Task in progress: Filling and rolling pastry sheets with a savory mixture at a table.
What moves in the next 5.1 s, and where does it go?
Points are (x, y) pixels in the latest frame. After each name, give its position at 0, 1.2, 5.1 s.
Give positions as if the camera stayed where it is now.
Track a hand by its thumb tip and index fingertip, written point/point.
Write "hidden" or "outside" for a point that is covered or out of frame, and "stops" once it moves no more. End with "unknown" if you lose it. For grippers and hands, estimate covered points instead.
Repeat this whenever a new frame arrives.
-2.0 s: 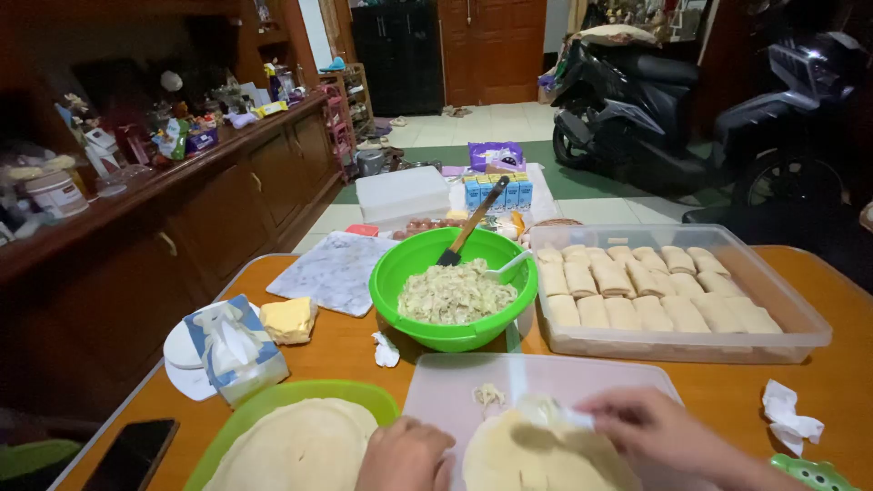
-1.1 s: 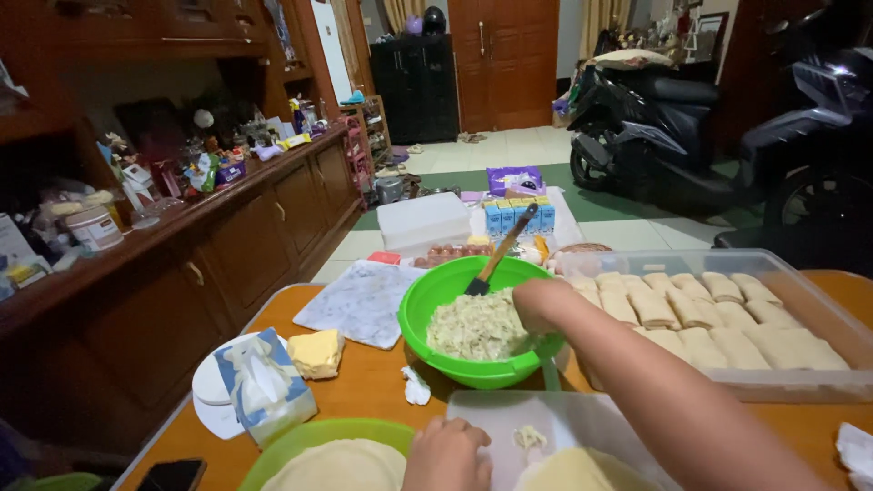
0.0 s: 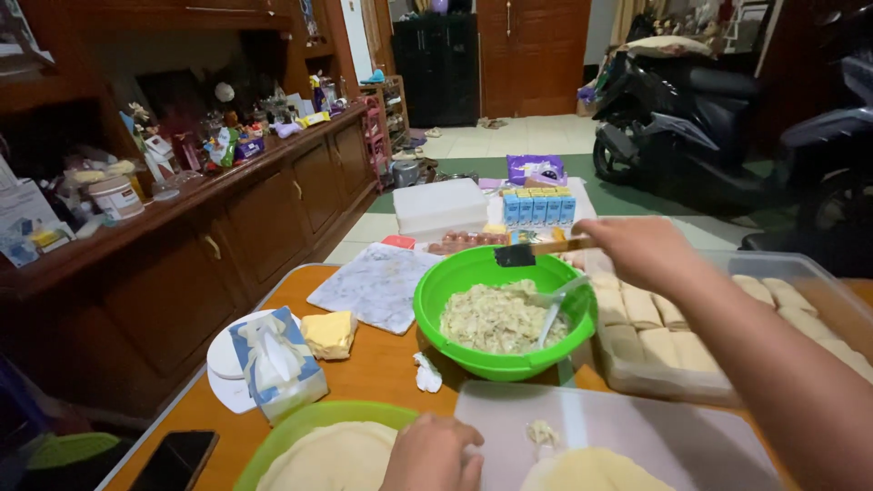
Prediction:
black spatula with wooden handle: (548, 248) (608, 421) (712, 393)
left hand: (475, 465)/(475, 446) (528, 431)/(523, 421) (521, 487)/(534, 469)
right hand: (609, 249)/(586, 235) (674, 435)/(655, 409) outside/(866, 427)

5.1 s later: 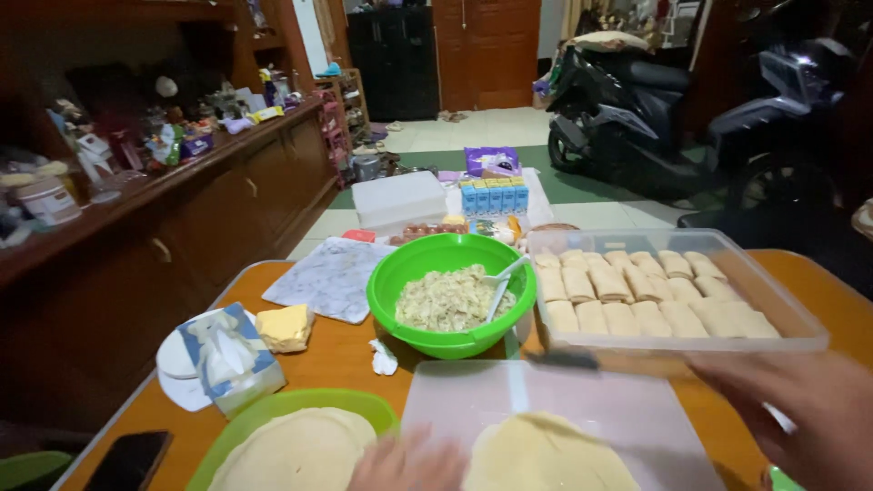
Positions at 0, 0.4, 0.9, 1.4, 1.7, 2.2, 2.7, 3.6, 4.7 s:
black spatula with wooden handle: (621, 364) (545, 317) (454, 261) (368, 252) (369, 266) (360, 273) (356, 286) stops
white plastic spoon: (495, 300) (495, 300) (495, 300) (484, 322) (483, 312) (482, 293) (481, 306) (475, 316) (466, 328)
left hand: (443, 471)/(453, 452) (448, 299)/(451, 265) (459, 281)/(423, 241) (388, 227)/(367, 217) (387, 246)/(366, 235) (364, 253)/(342, 227) (350, 272)/(290, 274) (419, 403)/(400, 360) (424, 404)/(405, 362)
right hand: (763, 408)/(739, 381) (460, 289)/(467, 281) (448, 245)/(465, 256) (494, 302)/(491, 302) (492, 289)/(490, 292) (517, 279)/(499, 277) (504, 298)/(498, 297) (485, 315)/(478, 313) (482, 324)/(472, 322)

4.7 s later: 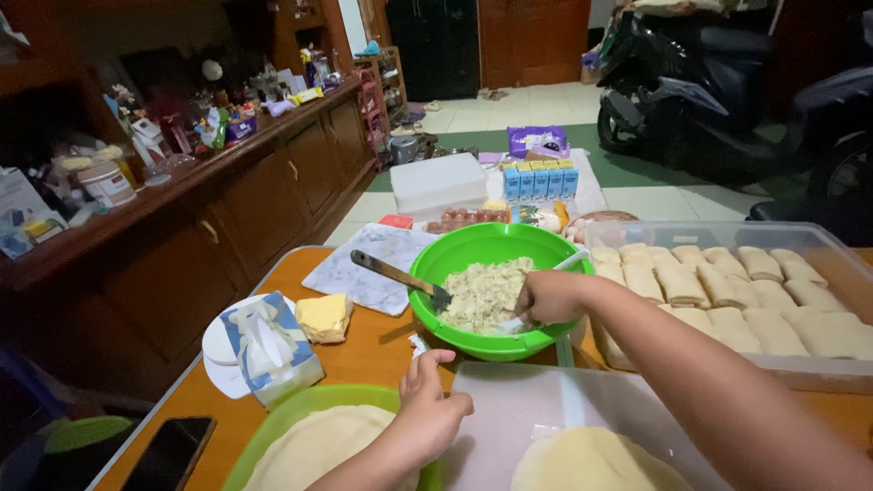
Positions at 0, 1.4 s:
white plastic spoon: (513, 325) outside
left hand: (467, 405)/(448, 357) outside/(481, 488)
right hand: (531, 321)/(519, 318) outside

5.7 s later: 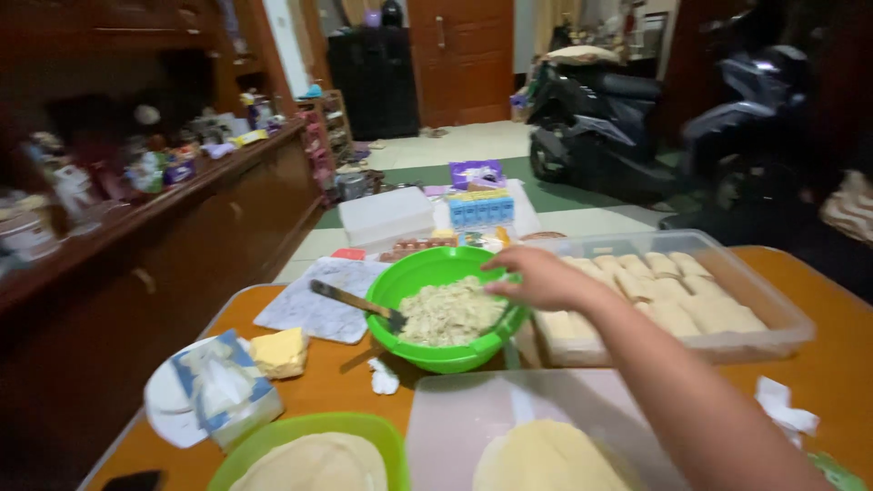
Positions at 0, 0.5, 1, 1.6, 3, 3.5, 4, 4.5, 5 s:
crumpled white tissue: (783, 409) (761, 405) (689, 396) (567, 424) (584, 430) (566, 422) (584, 419) (582, 425) (586, 449)
right hand: (492, 291)/(485, 274) (740, 396)/(755, 390) (705, 414)/(695, 394) (574, 438)/(558, 404) (601, 416)/(595, 406) (615, 414)/(582, 395) (608, 406)/(590, 398) (594, 445)/(575, 425) (596, 440)/(581, 428)

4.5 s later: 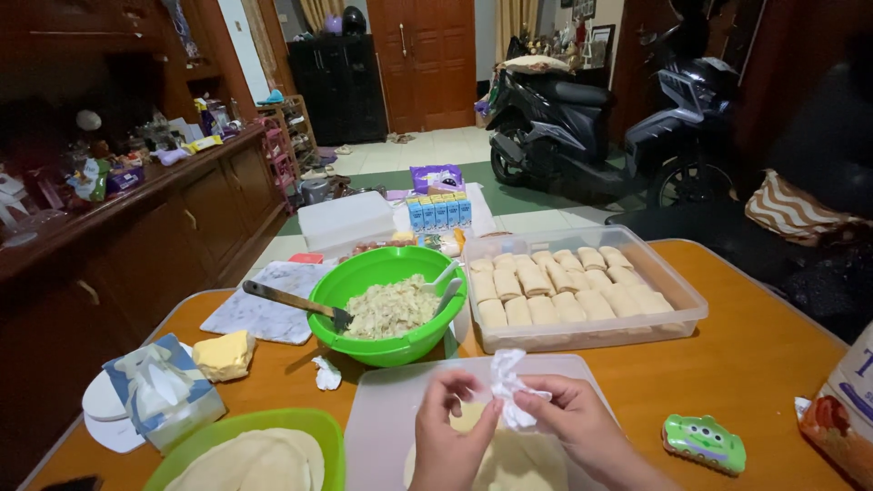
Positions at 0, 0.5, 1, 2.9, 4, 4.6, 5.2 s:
round pastry sheet: (507, 457) (507, 457) (507, 457) (507, 457) (467, 440) (458, 416) (458, 420)
crumpled white tissue: (511, 387) (514, 408) (512, 413) (669, 392) stops
left hand: (499, 409)/(478, 380) (508, 410)/(497, 375) (500, 416)/(498, 412) unknown
right hand: (523, 405)/(509, 391) (526, 402)/(516, 394) (517, 420)/(513, 419) unknown

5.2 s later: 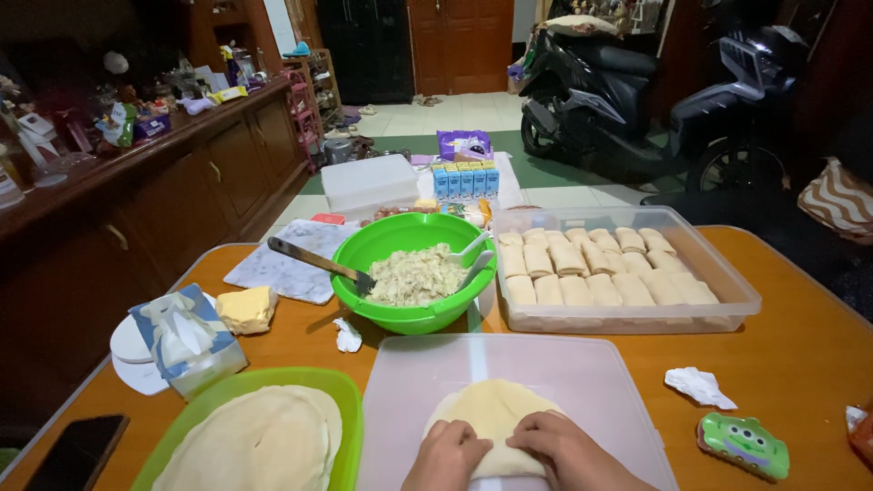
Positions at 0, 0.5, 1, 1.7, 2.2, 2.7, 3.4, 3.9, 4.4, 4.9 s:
round pastry sheet: (499, 426) (499, 423) (493, 423) (512, 424) (522, 417) (528, 424) (527, 422) (528, 420) (522, 423) (515, 420)
left hand: (474, 459)/(489, 444) (471, 470)/(488, 457) (432, 433)/(437, 412) (445, 404)/(442, 385) (477, 388)/(475, 369) (505, 392)/(512, 379) (487, 396)/(485, 393) (488, 421)/(502, 412) (497, 404)/(511, 395) (478, 411)/(490, 415)
right hand: (534, 460)/(515, 444) (522, 466)/(507, 444) (499, 484)/(488, 464) (458, 483)/(446, 467) (505, 467)/(494, 448) (516, 488)/(506, 467) (514, 478)/(504, 464) (512, 475)/(507, 460) (518, 480)/(520, 453) (512, 477)/(509, 441)

